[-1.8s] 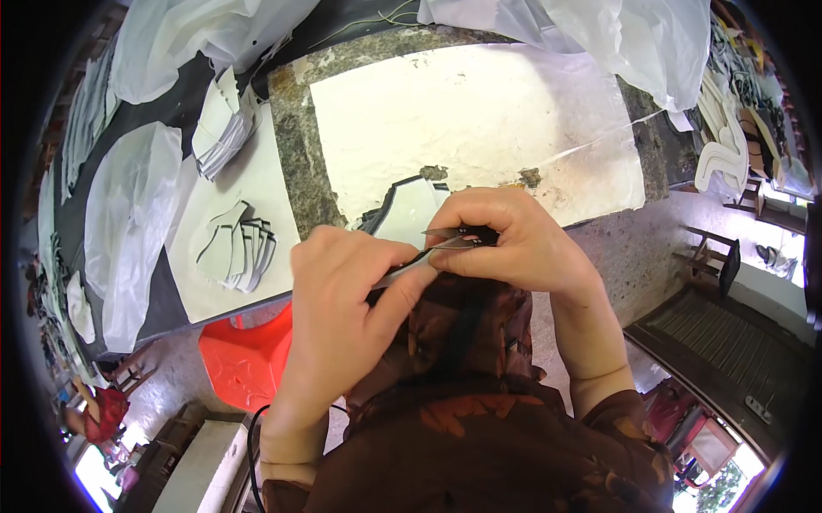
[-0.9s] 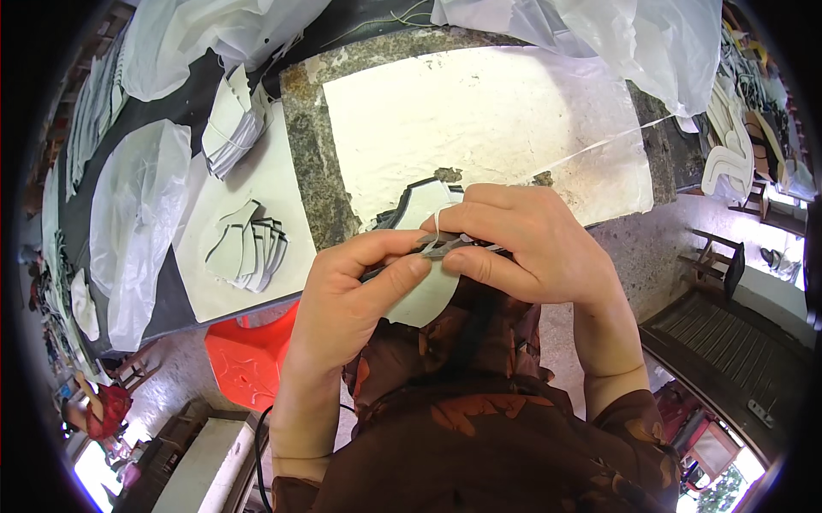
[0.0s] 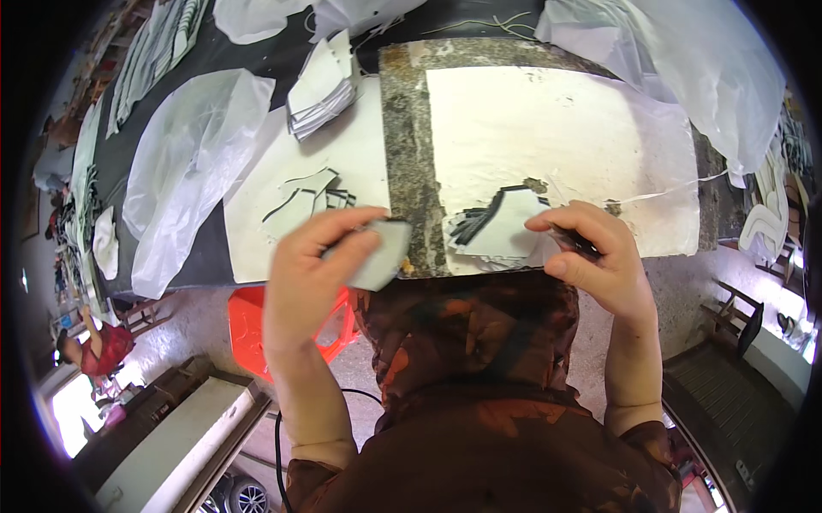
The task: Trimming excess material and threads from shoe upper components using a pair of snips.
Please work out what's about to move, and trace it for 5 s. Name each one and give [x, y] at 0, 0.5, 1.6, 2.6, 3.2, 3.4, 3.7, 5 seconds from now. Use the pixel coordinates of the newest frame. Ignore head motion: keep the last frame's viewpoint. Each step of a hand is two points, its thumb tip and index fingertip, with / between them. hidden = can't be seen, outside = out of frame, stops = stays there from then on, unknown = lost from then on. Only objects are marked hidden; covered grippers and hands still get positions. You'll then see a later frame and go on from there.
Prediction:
black thread snips: [568, 239] [516, 284] [502, 226] [482, 235] [482, 213] [483, 206] [496, 193] [512, 172]
pale shoe upper piece with black edging: [378, 253] [292, 211] stops
pale shoe upper piece with black edging: [503, 224] [503, 224] [480, 252] [481, 256] [485, 253] [486, 249] [492, 243] [506, 236]
long thin white tape: [632, 200] [633, 210] [638, 166] [639, 167] [638, 166] [640, 165] [640, 164] [647, 155]
left hand: [372, 237]/[377, 219] [489, 269]/[482, 217] [451, 277]/[453, 266] [454, 268]/[460, 249] [457, 263]/[462, 250] [457, 264]/[463, 249] [457, 258]/[463, 249] [485, 253]/[492, 224]
right hand: [547, 257]/[536, 229] [518, 293]/[499, 270] [488, 241]/[496, 224] [485, 238]/[488, 226] [483, 227]/[494, 212] [481, 222]/[494, 206] [490, 210]/[506, 198] [505, 190]/[521, 186]

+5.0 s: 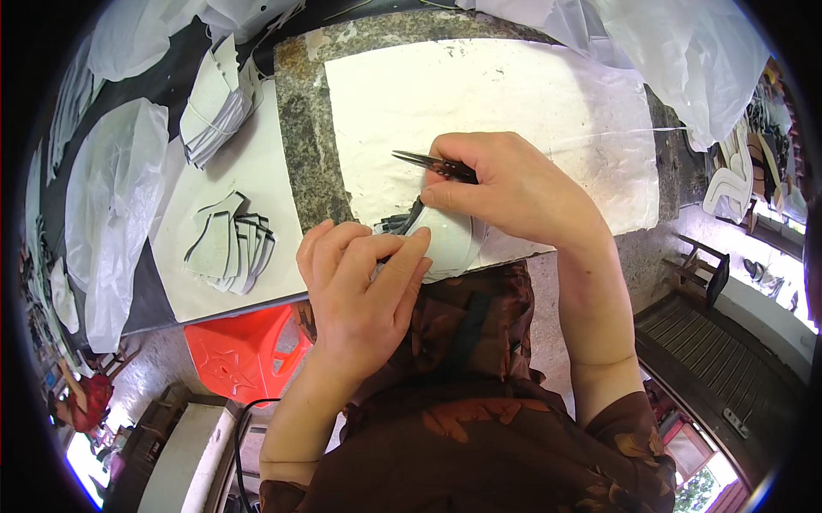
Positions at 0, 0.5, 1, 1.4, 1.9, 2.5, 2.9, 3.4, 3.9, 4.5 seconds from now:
black thread snips: [439, 165] [425, 165] [396, 129] [424, 133] [438, 153] [503, 161] [503, 177] [523, 187] [515, 174] [491, 171]
pale shoe upper piece with black edging: [441, 240] [441, 238] [441, 230] stops
long thin white tape: [604, 133] [605, 123] [598, 104] [427, 200] [575, 120] [595, 126] [589, 142] [597, 139] [598, 152] [597, 155]
left hand: [418, 261]/[420, 231] [418, 261]/[423, 230] [416, 259]/[423, 234] [419, 257]/[428, 235] [419, 258]/[427, 237] [415, 256]/[408, 203] [417, 255]/[416, 206] [418, 256]/[420, 207] [414, 253]/[397, 227] [419, 262]/[402, 209]
right hand: [433, 189]/[452, 180] [434, 198]/[447, 189] [403, 168]/[422, 167] [430, 174]/[450, 169] [433, 185]/[445, 179] [466, 199]/[460, 190] [469, 205]/[464, 178] [481, 211]/[479, 199] [471, 207]/[478, 208] [465, 203]/[466, 193]

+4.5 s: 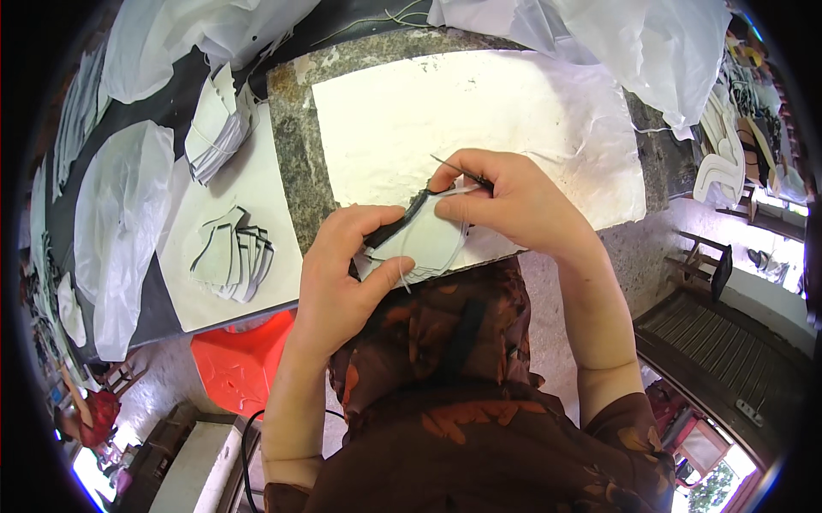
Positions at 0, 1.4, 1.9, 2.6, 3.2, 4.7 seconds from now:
black thread snips: [467, 174] [515, 174] [488, 207] [488, 229] [453, 202] [415, 189]
pale shoe upper piece with black edging: [424, 233] [415, 206] [415, 206] [415, 206] [415, 206] [399, 223]
stack of black-edged shoe upper pieces: [423, 239] [401, 200] stops
long thin white tape: [568, 149] [579, 149] [577, 163] [545, 180] [543, 164] [549, 164]
left hand: [406, 264]/[388, 215] [408, 262]/[381, 194] [412, 272]/[413, 264] [409, 279]/[410, 272] [376, 262]/[377, 260] [377, 254]/[377, 231]
right hand: [445, 205]/[446, 197] [466, 198]/[474, 192] [473, 220]/[468, 202] [444, 257]/[442, 246] [414, 225]/[414, 220] [407, 199]/[413, 188]

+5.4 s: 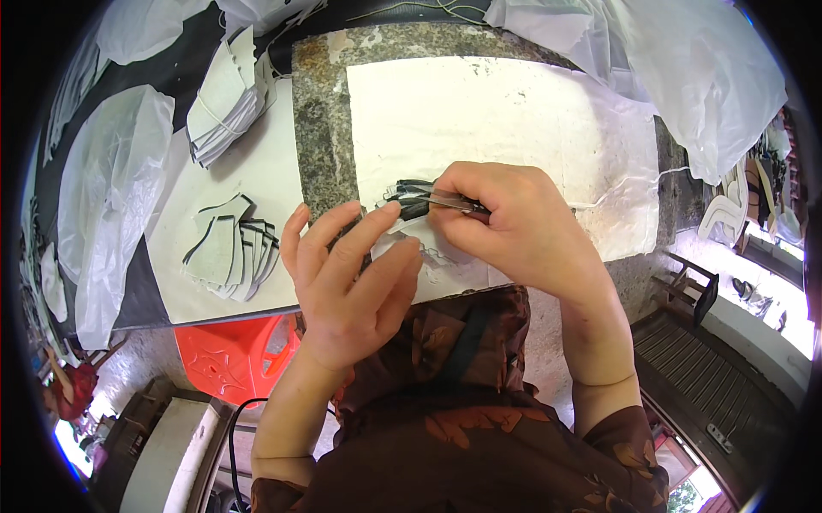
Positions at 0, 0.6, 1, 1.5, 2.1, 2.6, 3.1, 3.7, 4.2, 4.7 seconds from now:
black thread snips: [452, 201] [450, 202] [465, 181] [484, 191] [500, 169] [514, 159] [502, 152] [450, 156] [515, 180] [530, 199]
pale shoe upper piece with black edging: [424, 233] [431, 238] [438, 232] [446, 231] [458, 227] [459, 226] [466, 225] [465, 231] [452, 220] [455, 233]
long thin white tape: [595, 204] [596, 204] [598, 204] [602, 202] [633, 178] [630, 177] [632, 174] [631, 178] [632, 177] [624, 189]
left hand: [403, 260]/[407, 243] [408, 266]/[412, 249] [418, 256]/[415, 240] [423, 248]/[425, 219] [421, 252]/[433, 220] [417, 262]/[442, 219] [425, 261]/[458, 211] [422, 254]/[460, 204] [447, 252]/[425, 193] [451, 252]/[451, 205]
right hand: [442, 213]/[447, 201] [440, 213]/[445, 199] [455, 200]/[464, 191] [474, 197]/[481, 190] [508, 179]/[507, 171] [498, 181]/[503, 180] [494, 173]/[499, 169] [468, 170]/[469, 166] [493, 206]/[484, 175] [490, 212]/[492, 205]

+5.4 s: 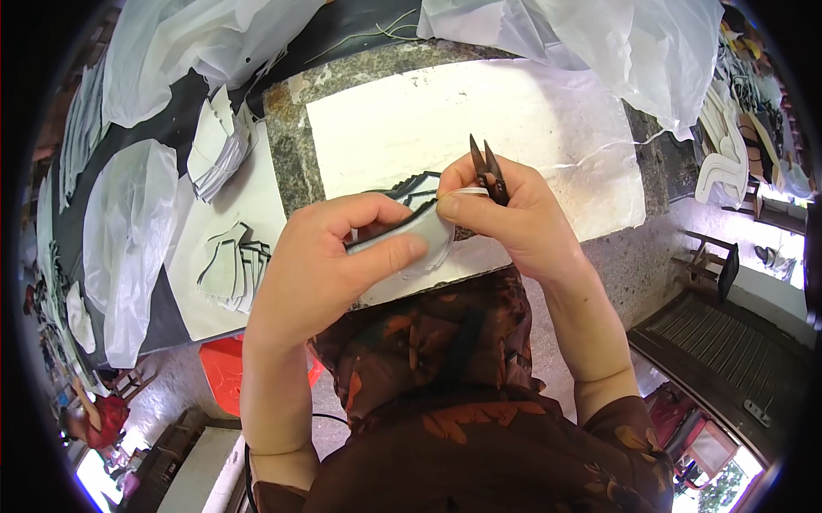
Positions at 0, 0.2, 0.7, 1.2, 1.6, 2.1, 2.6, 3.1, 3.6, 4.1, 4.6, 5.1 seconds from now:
black thread snips: [489, 173] [493, 179] [489, 208] [488, 189] [489, 186] [475, 230] [436, 245] [418, 238] [417, 231] [414, 236] [402, 235] [394, 238]
pale shoe upper piece with black edging: [417, 237] [417, 241] [414, 246] [417, 244] [419, 248] [395, 274] [389, 275] [392, 273] [395, 271] [402, 274] [379, 276] [380, 281]
long thin white tape: [575, 164] [575, 164] [570, 157] [568, 163] [570, 163] [574, 166] [588, 186] [573, 164] [573, 160] [566, 156] [551, 162] [556, 150]
left hand: [416, 247]/[412, 232] [413, 241]/[408, 232] [403, 230]/[396, 226] [408, 234]/[399, 220] [405, 240]/[401, 225] [392, 260]/[391, 260] [387, 261]/[389, 249] [385, 262]/[387, 247] [384, 257]/[385, 243] [397, 256]/[405, 243] [371, 253]/[376, 240] [374, 256]/[380, 235]
right hand: [441, 204]/[438, 200] [438, 214]/[443, 202] [433, 223]/[440, 211] [433, 209]/[440, 199] [435, 210]/[441, 203] [447, 232]/[433, 220] [425, 266]/[437, 230] [417, 262]/[418, 216] [419, 256]/[417, 214] [415, 259]/[411, 220] [406, 252]/[401, 219] [394, 258]/[387, 219]

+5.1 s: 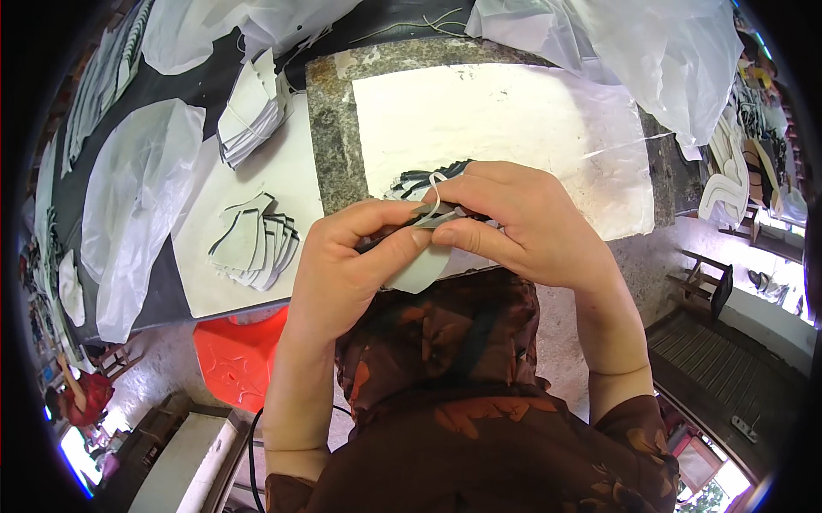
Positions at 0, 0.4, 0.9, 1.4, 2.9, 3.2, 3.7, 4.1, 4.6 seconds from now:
black thread snips: [443, 217] [448, 211] [483, 203] [450, 294] [533, 159] [514, 164] [462, 216] [458, 210] [451, 214]
pale shoe upper piece with black edging: [419, 260] [429, 259] [394, 276] [242, 242] stops
stack of black-edged shoe upper pieces: [430, 186] [430, 186] [430, 186] [430, 186] [430, 186] [454, 209] [427, 229] stops
long thin white tape: [600, 151] [600, 152] [570, 165] [577, 187] [600, 188] [598, 153] [578, 179] stops
left hand: [420, 233]/[425, 214] [433, 230]/[436, 215] [391, 263]/[397, 247] [375, 278]/[362, 191] [426, 227]/[415, 167] [444, 254]/[437, 191] [418, 271]/[435, 239] [418, 269]/[435, 239] [422, 263]/[434, 239]
right hand: [442, 235]/[437, 198] [452, 229]/[442, 195] [448, 229]/[453, 201] [463, 285]/[442, 275] [497, 166]/[492, 172] [484, 167]/[482, 169] [456, 226]/[453, 211] [453, 216]/[459, 206] [452, 221]/[459, 208]

